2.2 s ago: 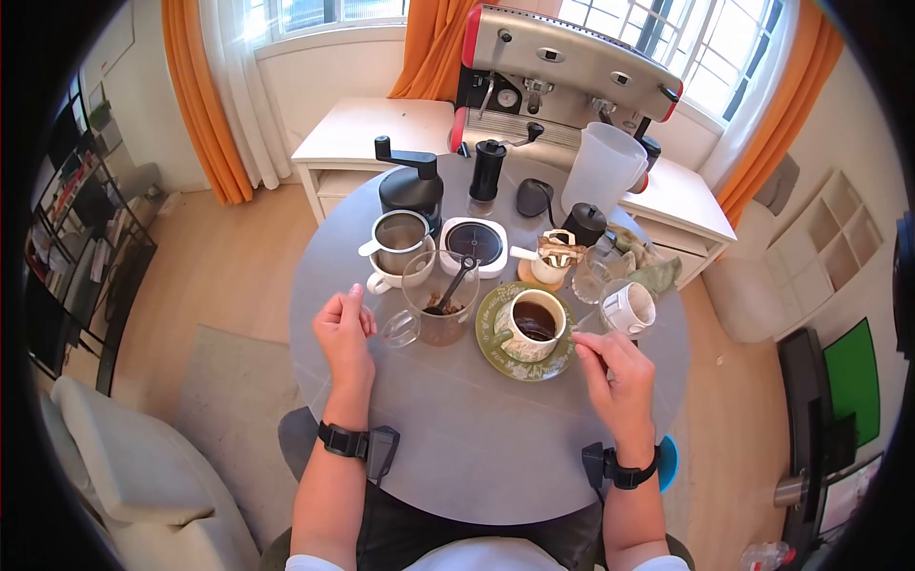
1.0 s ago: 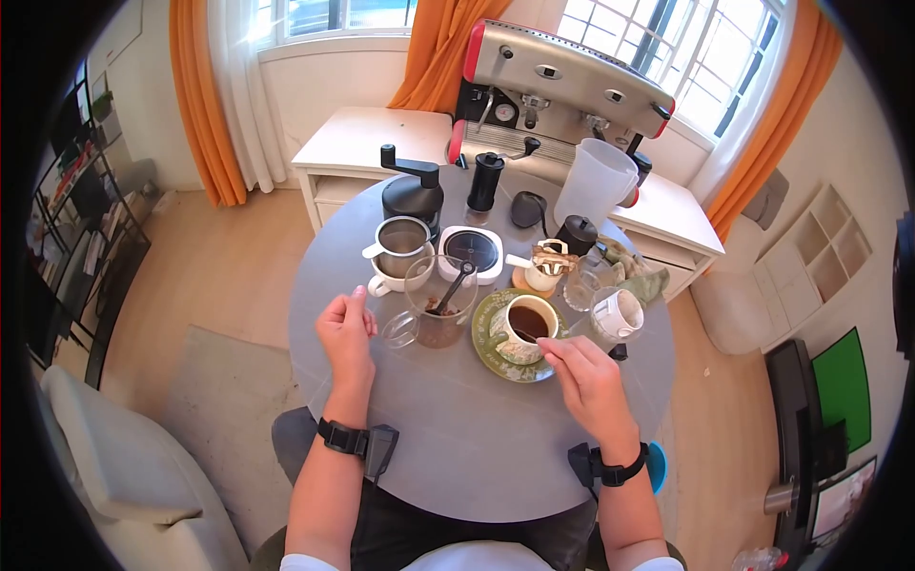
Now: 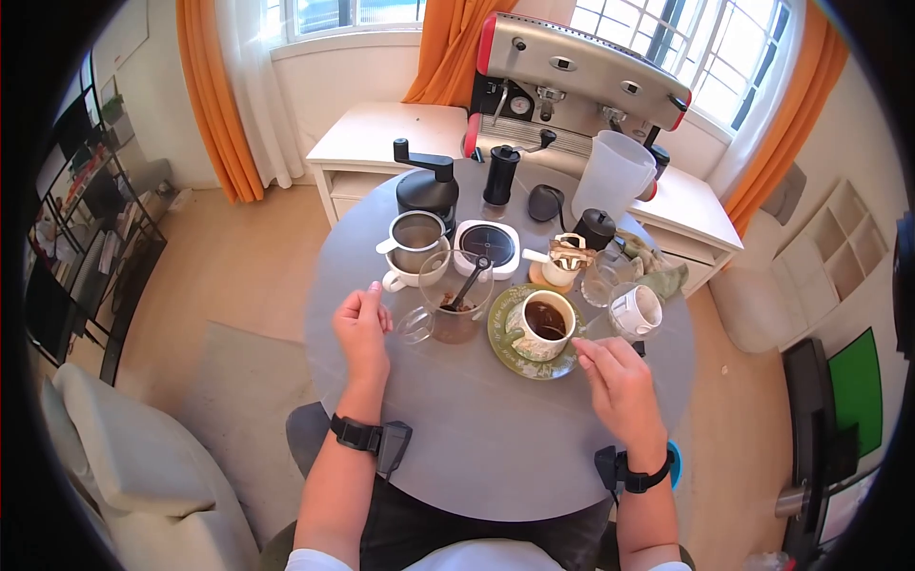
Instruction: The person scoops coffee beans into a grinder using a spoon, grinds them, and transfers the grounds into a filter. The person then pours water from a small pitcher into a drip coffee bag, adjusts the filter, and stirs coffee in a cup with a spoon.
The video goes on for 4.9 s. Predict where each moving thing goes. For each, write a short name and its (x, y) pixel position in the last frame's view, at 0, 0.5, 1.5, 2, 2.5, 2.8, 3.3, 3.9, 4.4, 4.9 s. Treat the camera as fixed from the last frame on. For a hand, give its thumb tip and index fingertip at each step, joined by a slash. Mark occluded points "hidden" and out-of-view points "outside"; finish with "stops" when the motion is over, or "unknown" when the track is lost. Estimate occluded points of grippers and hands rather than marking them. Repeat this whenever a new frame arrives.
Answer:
right hand: (584, 362)/(581, 342) (585, 355)/(581, 335) (568, 353)/(564, 335) (569, 364)/(565, 341) (579, 368)/(575, 344) (575, 353)/(568, 330) (564, 360)/(559, 338) (568, 360)/(563, 336) (573, 359)/(567, 338) (575, 366)/(568, 343)

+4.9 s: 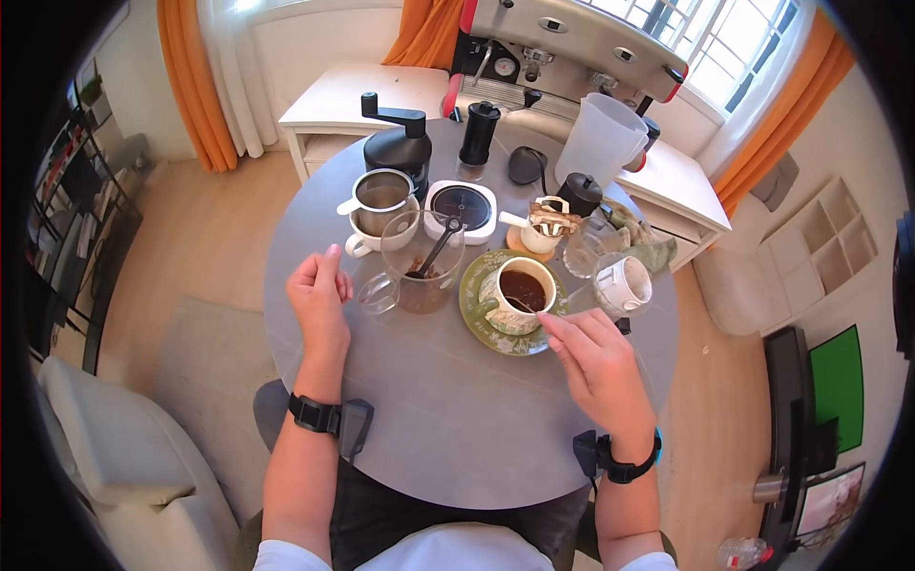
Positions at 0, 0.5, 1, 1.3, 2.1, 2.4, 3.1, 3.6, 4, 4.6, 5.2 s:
thin gold stirring spoon: (530, 310) (538, 311) (548, 309) (544, 294) (548, 308) (545, 294) (546, 307) (544, 300) stops
right hand: (555, 343)/(548, 317) (565, 343)/(562, 319) (570, 343)/(570, 320) (561, 324)/(557, 303) (578, 344)/(576, 318) (565, 330)/(561, 304) (575, 339)/(570, 318) (577, 330)/(572, 311) (567, 322)/(561, 301) (568, 325)/(566, 303) (568, 328)/(568, 307)

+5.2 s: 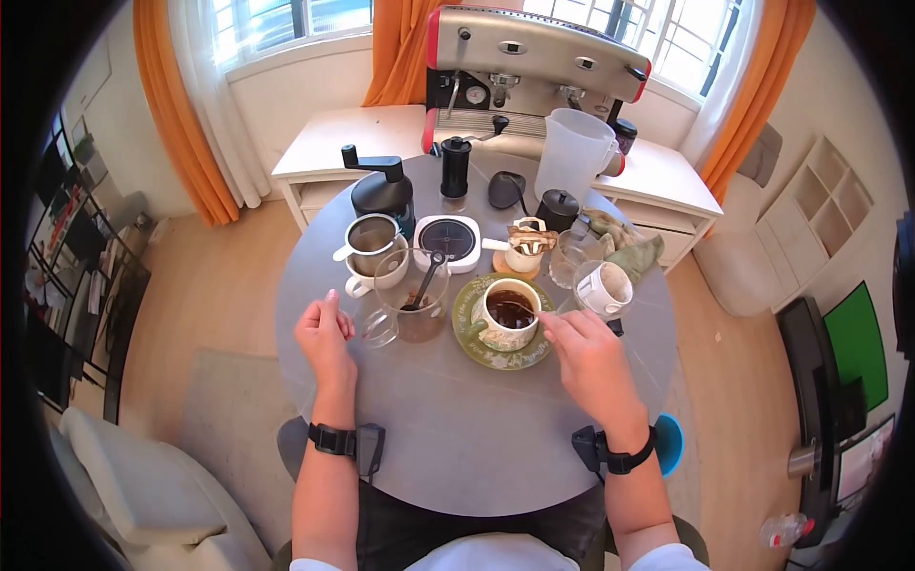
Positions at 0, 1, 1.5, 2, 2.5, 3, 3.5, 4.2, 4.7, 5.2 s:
thin gold stirring spoon: (528, 310) (516, 314) (525, 321) (515, 320) (515, 326) (522, 331) (530, 329) stops
right hand: (550, 338)/(547, 318) (541, 336)/(534, 318) (550, 341)/(544, 322) (528, 351)/(523, 330) (539, 354)/(531, 334) (552, 360)/(543, 340) (560, 357)/(551, 336) (552, 353)/(538, 333) (550, 350)/(543, 330) (554, 353)/(549, 330)

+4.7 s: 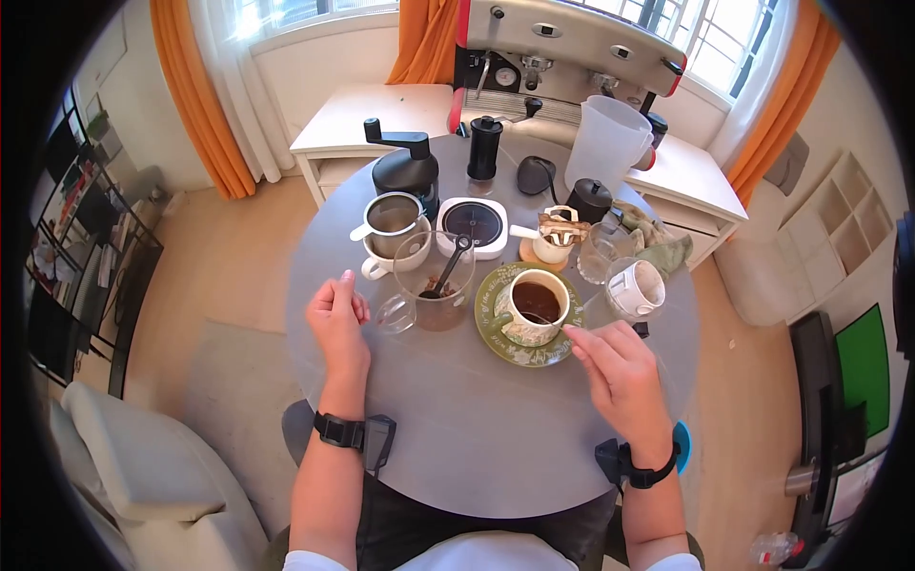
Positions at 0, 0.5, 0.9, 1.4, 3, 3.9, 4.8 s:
thin gold stirring spoon: (550, 323) (557, 322) (562, 314) (570, 311) (556, 321) (525, 290) (525, 290)
left hand: (347, 270)/(347, 306) (346, 271)/(348, 306) (345, 271)/(348, 304) (345, 270)/(346, 305) (560, 361)/(568, 339) (505, 322)/(499, 296) (513, 327)/(491, 337)
right hand: (579, 351)/(575, 329) (584, 354)/(580, 329) (590, 345)/(586, 323) (592, 336)/(592, 316) (682, 275)/(668, 287) unknown

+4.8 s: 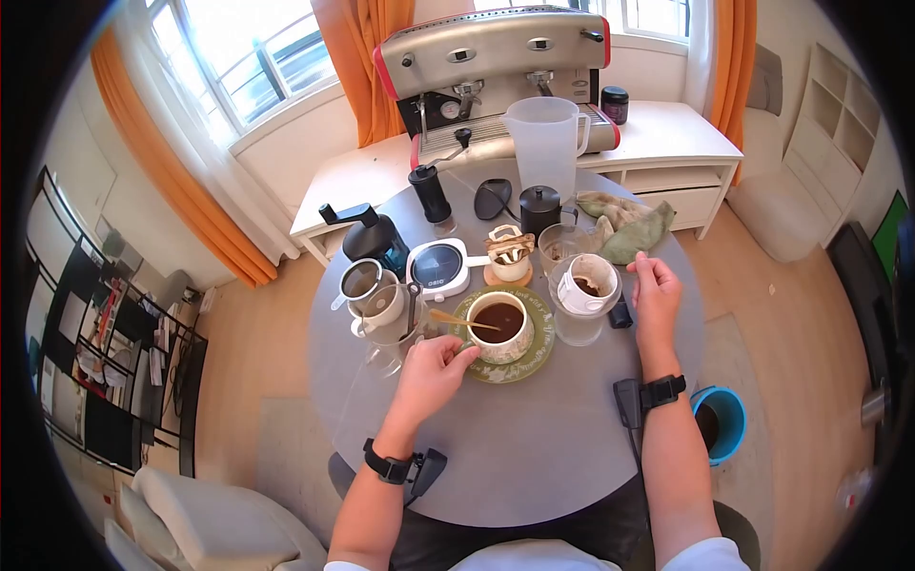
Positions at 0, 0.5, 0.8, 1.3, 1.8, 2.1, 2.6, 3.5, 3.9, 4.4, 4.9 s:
thin gold stirring spoon: (463, 321) (463, 321) (463, 321) (463, 321) (463, 321) (463, 321) (488, 318) (470, 338) (480, 329) (469, 333) (475, 341)
left hand: (476, 351)/(461, 363) (471, 347)/(465, 356) (463, 343)/(459, 349) (470, 346)/(467, 350) (473, 351)/(468, 349) (459, 338)/(433, 319) (478, 301)/(468, 299) (450, 346)/(451, 337) (470, 344)/(470, 334) (449, 352)/(451, 343) (454, 363)/(456, 352)

